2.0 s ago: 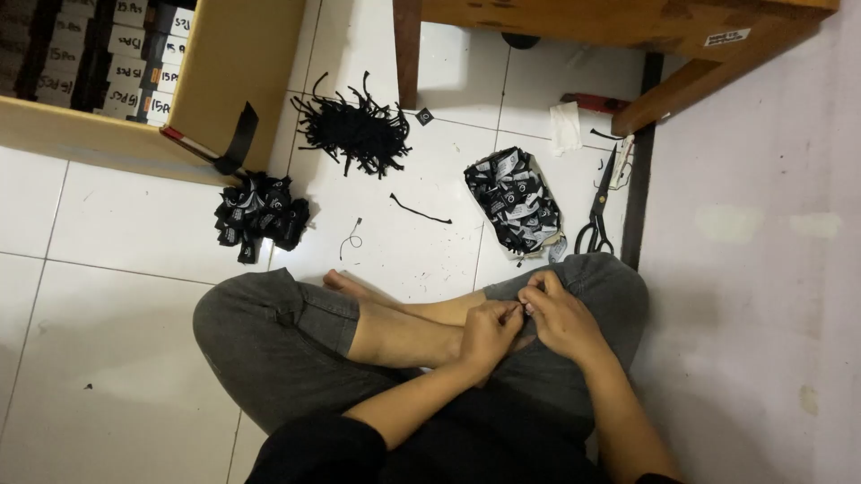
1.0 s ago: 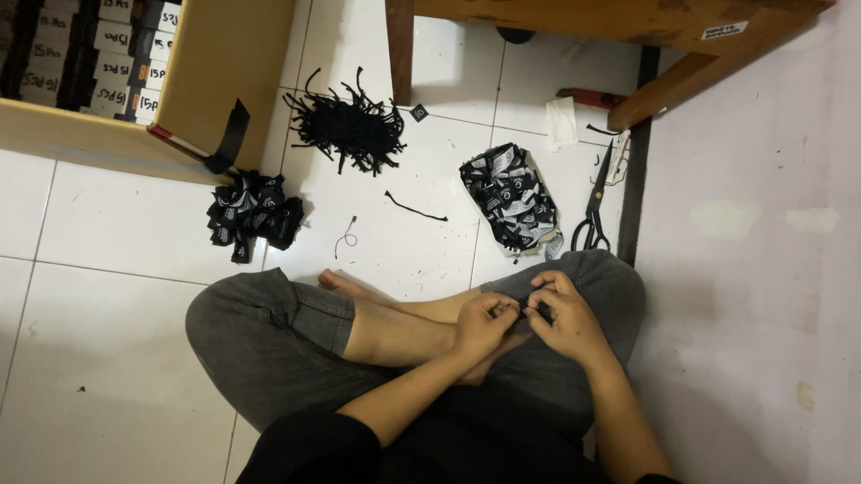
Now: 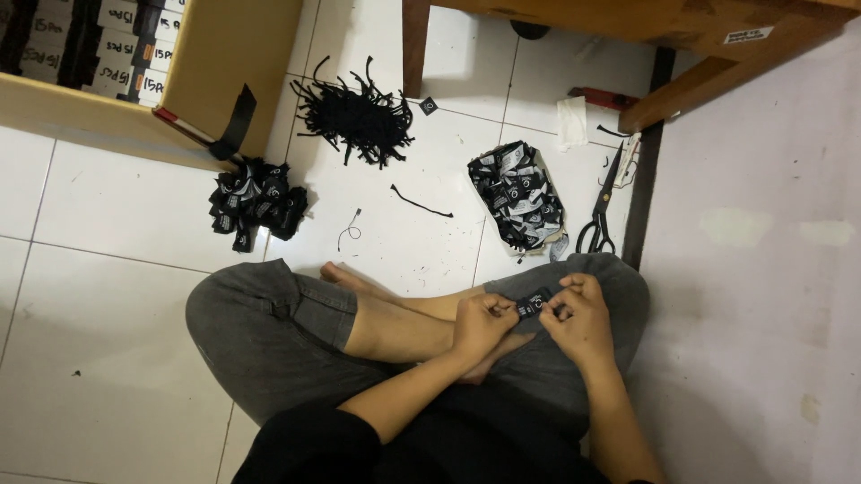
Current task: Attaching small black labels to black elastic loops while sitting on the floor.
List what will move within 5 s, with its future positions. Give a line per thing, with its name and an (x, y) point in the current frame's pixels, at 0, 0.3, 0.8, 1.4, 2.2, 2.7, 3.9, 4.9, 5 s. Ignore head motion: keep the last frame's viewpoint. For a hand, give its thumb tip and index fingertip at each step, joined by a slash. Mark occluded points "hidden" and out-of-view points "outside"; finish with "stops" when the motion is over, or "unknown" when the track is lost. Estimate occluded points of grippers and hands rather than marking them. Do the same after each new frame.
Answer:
right hand: (547, 308)/(554, 309) (538, 316)/(541, 324) (542, 321)/(529, 313) (538, 322)/(523, 309) (524, 326)/(519, 327) (538, 304)/(539, 312) (533, 303)/(526, 296) (535, 305)/(535, 302) (536, 303)/(535, 302)

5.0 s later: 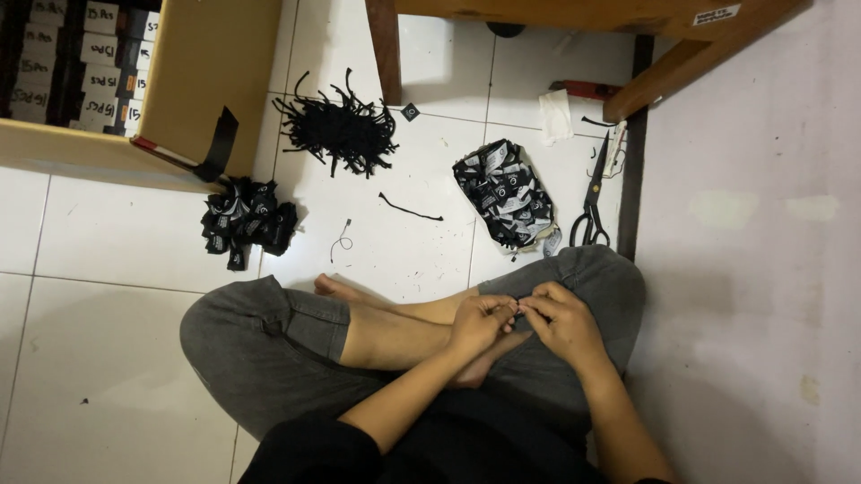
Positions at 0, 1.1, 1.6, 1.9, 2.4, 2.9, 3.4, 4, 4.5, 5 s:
bundle of black labels: (519, 309) (544, 306) (540, 309) (517, 302) (281, 184) (254, 191) hidden hidden hidden hidden
stack of black printed labels: hidden hidden hidden hidden hidden hidden hidden hidden (465, 232) (439, 219)
left hand: (512, 310)/(517, 304) (518, 320)/(522, 304) (531, 317)/(531, 306) (516, 315)/(512, 299) (278, 207)/(278, 195) (248, 201)/(242, 194) (268, 223)/(255, 201) (352, 213)/(343, 198) (459, 244)/(458, 212) (438, 219)/(438, 216)
right hand: (526, 306)/(525, 305) (573, 290)/(567, 284) (546, 304)/(557, 304) (529, 294)/(548, 275) (472, 294)/(479, 277) (479, 291)/(487, 275) (474, 296)/(479, 279) (502, 205)/(517, 197) (476, 237)/(478, 228) (517, 175)/(522, 169)

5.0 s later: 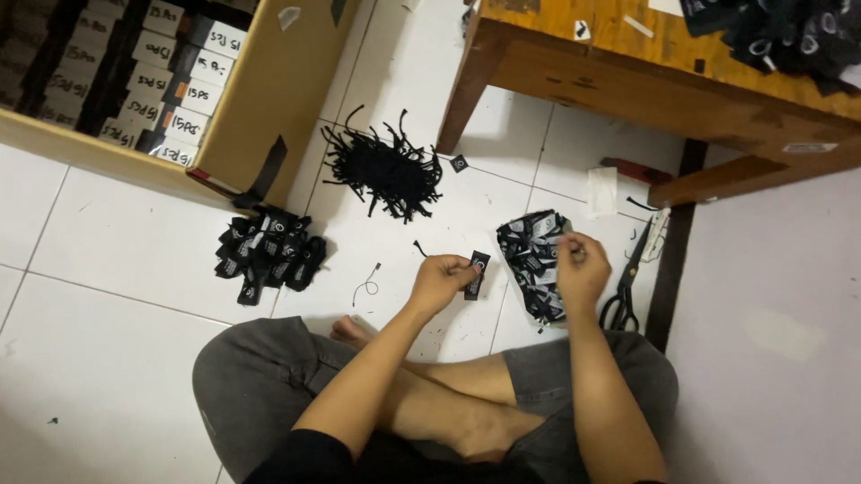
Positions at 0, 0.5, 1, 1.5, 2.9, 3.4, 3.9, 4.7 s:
stack of black printed labels: (476, 274) (474, 285) (468, 288) (483, 306) (475, 304) (472, 299) (485, 313) (486, 306)
left hand: (476, 274)/(475, 270) (472, 286)/(472, 282) (466, 289)/(465, 285) (485, 312)/(480, 304) (474, 303)/(470, 296) (472, 298)/(470, 291) (480, 313)/(482, 308) (479, 307)/(479, 301)
right hand: (560, 241)/(566, 236) (556, 247)/(560, 250) (554, 268)/(563, 271) (490, 304)/(489, 304) (560, 265)/(566, 245) (533, 288)/(528, 269) (503, 322)/(496, 324) (500, 306)/(521, 256)

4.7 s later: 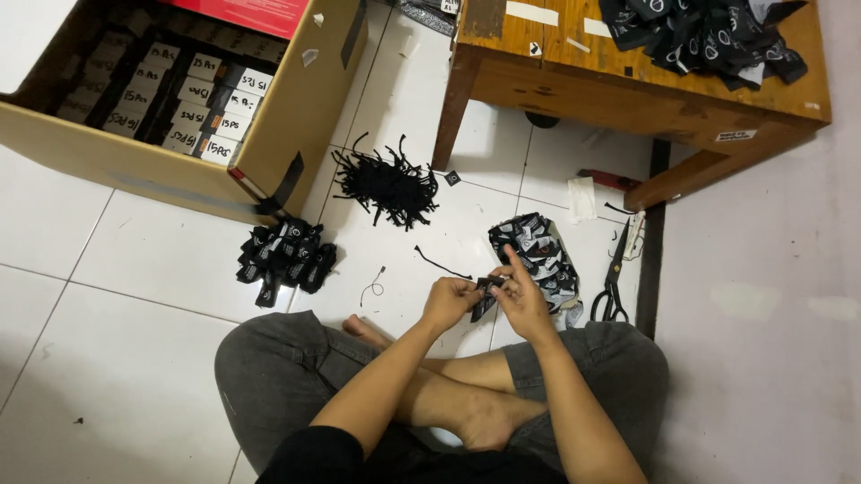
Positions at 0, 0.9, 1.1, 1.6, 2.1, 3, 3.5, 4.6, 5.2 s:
stack of black printed labels: (484, 294) (482, 298) (478, 292) (481, 296) (470, 285) (465, 270) (466, 275) (478, 283) (472, 278)
left hand: (478, 298)/(478, 294) (478, 288)/(482, 290) (474, 285)/(477, 288) (476, 289)/(476, 292) (463, 280)/(465, 283) (459, 263)/(463, 264) (461, 269)/(465, 271) (477, 283)/(473, 278) (466, 274)/(466, 271)
right hand: (496, 291)/(510, 245) (486, 296)/(515, 247) (481, 298)/(511, 247) (485, 294)/(520, 246) (476, 300)/(513, 249) (522, 277)/(526, 273) (531, 270)/(530, 266) (485, 280)/(486, 273) (474, 294)/(481, 280)

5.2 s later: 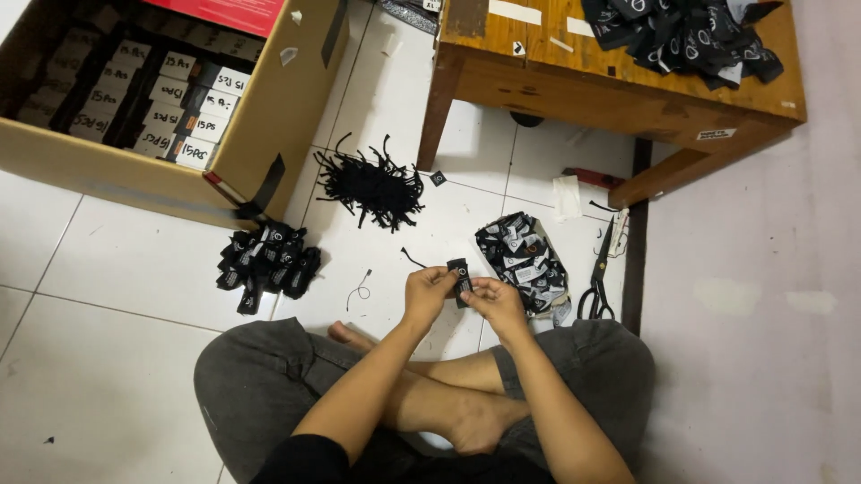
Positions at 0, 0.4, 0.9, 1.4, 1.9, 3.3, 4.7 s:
right hand: (462, 296)/(469, 282) (511, 266)/(519, 252) (528, 267)/(534, 254) (551, 269)/(553, 265) (525, 259)/(531, 253) (474, 290)/(476, 283) (512, 260)/(517, 257)

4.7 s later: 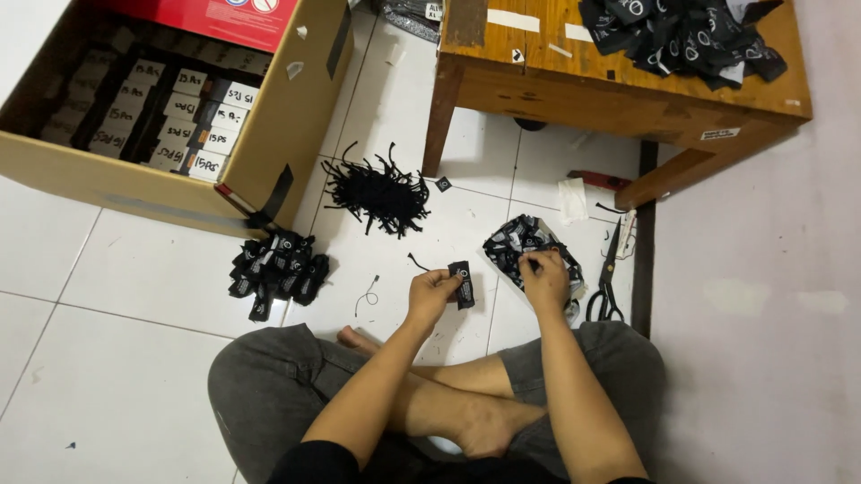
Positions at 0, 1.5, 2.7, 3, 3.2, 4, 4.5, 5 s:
stack of black printed labels: (461, 284) (479, 298) (462, 286) (465, 287) (476, 295) (467, 284) stops
left hand: (461, 280)/(459, 276) (475, 295)/(473, 292) (459, 285)/(457, 281) (461, 286)/(459, 282) (470, 291)/(468, 289) (462, 286)/(461, 285) stops
right hand: (520, 261)/(525, 259) (484, 287)/(487, 266) (524, 260)/(525, 262) (512, 282)/(511, 275) (492, 289)/(486, 278) (490, 281)/(491, 278) (479, 285)/(483, 285) (477, 285)/(479, 297)

